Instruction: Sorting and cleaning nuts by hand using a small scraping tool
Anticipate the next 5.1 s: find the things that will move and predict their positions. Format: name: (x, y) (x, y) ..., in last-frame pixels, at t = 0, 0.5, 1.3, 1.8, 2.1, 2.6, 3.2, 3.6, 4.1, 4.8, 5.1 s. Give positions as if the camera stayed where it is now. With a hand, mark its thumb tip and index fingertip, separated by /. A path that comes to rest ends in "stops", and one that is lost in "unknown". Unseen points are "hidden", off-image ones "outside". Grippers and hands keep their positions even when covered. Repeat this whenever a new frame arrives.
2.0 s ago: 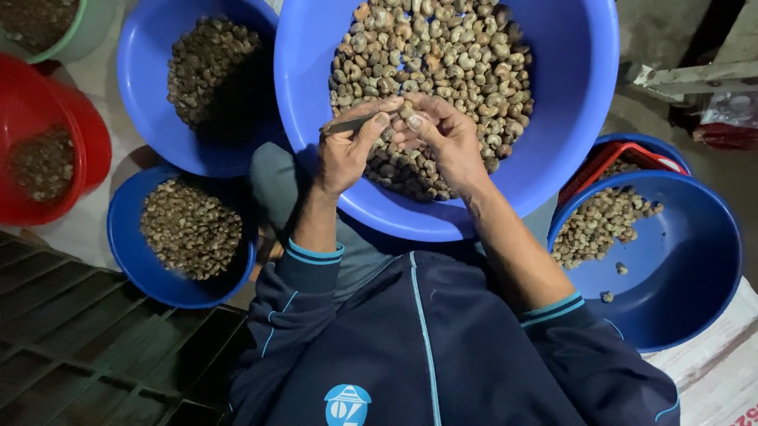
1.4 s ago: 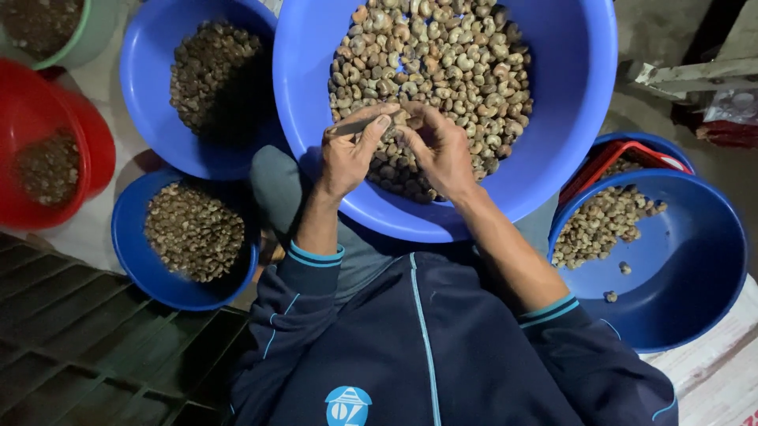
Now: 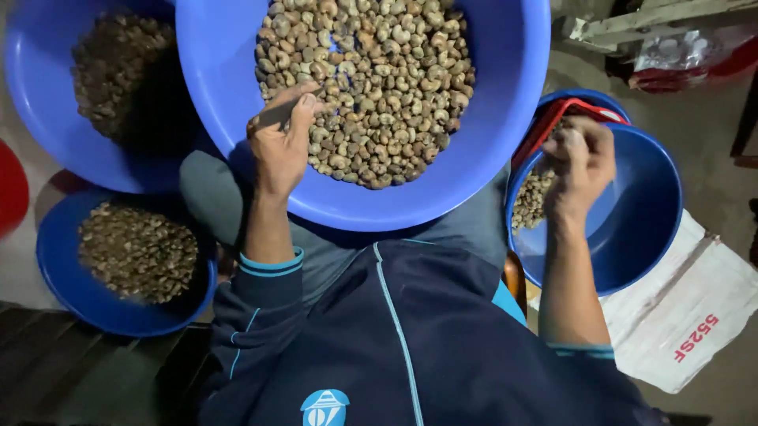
small dark scraping knife: (280, 114) (272, 109) (287, 109) (292, 117) (291, 130) (288, 136) (292, 134) (289, 133) (294, 132) (288, 132) (287, 134)
left hand: (308, 101)/(312, 87) (303, 98)/(303, 83) (308, 99)/(320, 87) (311, 108)/(323, 86) (316, 119)/(325, 96) (319, 122)/(332, 110) (324, 120)/(334, 108) (322, 121)/(332, 108) (323, 120)/(334, 108) (318, 124)/(328, 108) (317, 122)/(328, 105)
right hand: (565, 135)/(568, 124) (560, 188)/(567, 180) (419, 108)/(407, 94) (360, 109)/(358, 102) (343, 113)/(339, 94) (345, 119)/(349, 103) (348, 122)/(357, 108) (347, 125)/(357, 107) (345, 122)/(347, 120) (358, 116)/(346, 126) (357, 118)/(345, 130)

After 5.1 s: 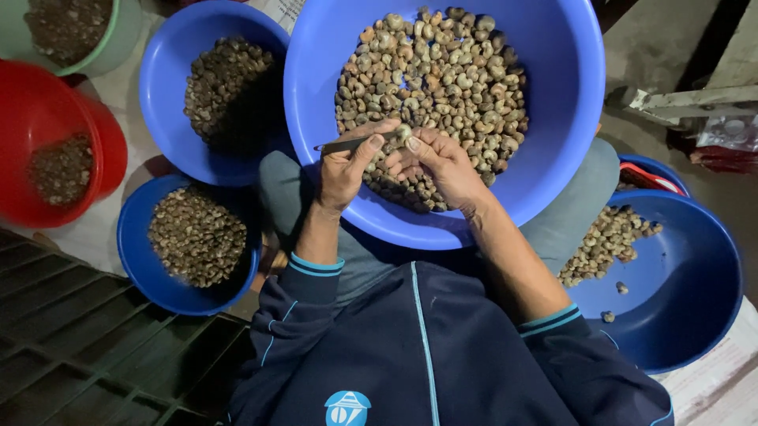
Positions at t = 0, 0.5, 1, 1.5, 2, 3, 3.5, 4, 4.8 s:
brownish cashew nut: (404, 131) (574, 138) hidden hidden hidden hidden hidden hidden hidden
left hand: (378, 137)/(390, 124) (377, 129)/(384, 122) (380, 131)/(387, 122) (380, 132)/(387, 120) (373, 129)/(386, 120) (388, 144)/(401, 136) stops
right hand: (412, 140)/(400, 149) (575, 141)/(571, 137) (634, 245)/(626, 241) (437, 157)/(435, 135) (417, 141)/(414, 128) (406, 143)/(413, 130) (404, 144)/(410, 132) (404, 147)/(413, 135) (402, 145)/(402, 129)

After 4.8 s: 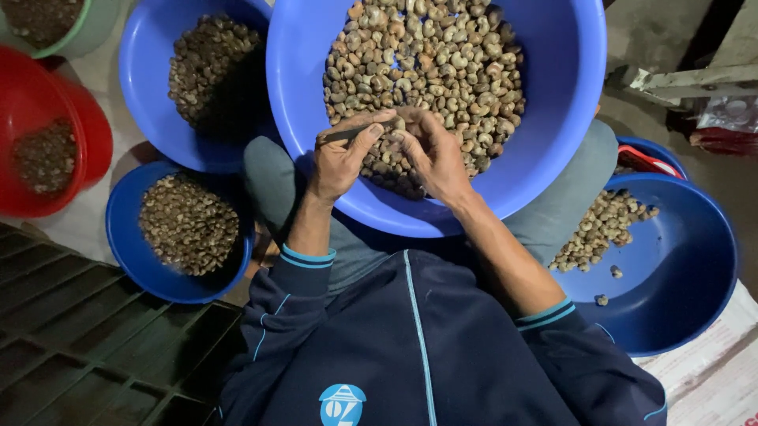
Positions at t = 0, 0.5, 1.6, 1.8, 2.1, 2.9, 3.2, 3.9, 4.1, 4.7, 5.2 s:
brownish cashew nut: (398, 124) (404, 121) (651, 191) hidden hidden hidden hidden hidden hidden hidden hidden
left hand: (378, 129)/(389, 117) (374, 128)/(387, 115) (382, 126)/(387, 115) (383, 127)/(388, 114) (384, 128)/(391, 134) (379, 120)/(389, 113) (377, 128)/(390, 117) stops
right hand: (396, 131)/(396, 113) (410, 130)/(400, 108) (652, 187)/(660, 183) (623, 226)/(642, 219) (635, 169)/(653, 149) (411, 135)/(414, 121) (413, 126)/(410, 114) (407, 131)/(404, 115) (413, 129)/(402, 113) stops

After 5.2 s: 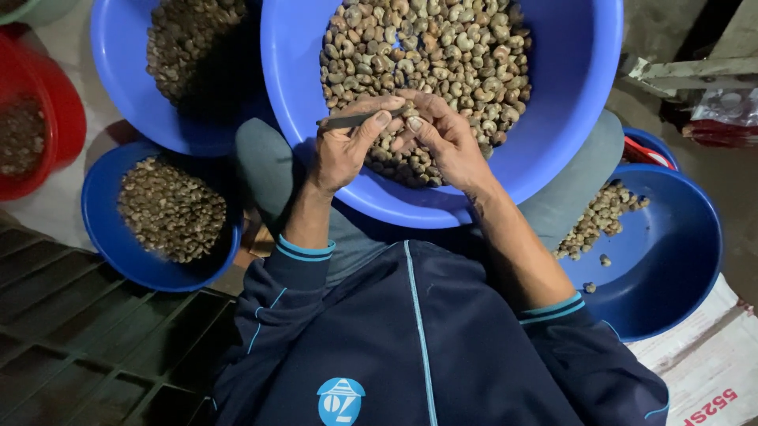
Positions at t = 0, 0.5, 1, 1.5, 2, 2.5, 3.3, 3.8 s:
small dark scraping knife: (353, 121) (356, 121) (340, 108) (348, 113) (357, 107) stops
brownish cashew nut: (410, 112) (409, 113) (450, 108) hidden hidden hidden hidden hidden
left hand: (384, 114)/(397, 105) (383, 117)/(397, 106) (365, 98)/(376, 88) (375, 109)/(380, 93) (386, 105)/(388, 90) (378, 107)/(383, 97) (375, 103)/(384, 99) (379, 111)/(385, 92)
right hand: (415, 119)/(401, 91) (416, 121)/(402, 94) (449, 115)/(445, 86) (630, 219)/(656, 209) (459, 389)/(468, 373) (461, 420)/(479, 393) (407, 132)/(398, 108) (416, 110)/(413, 89)

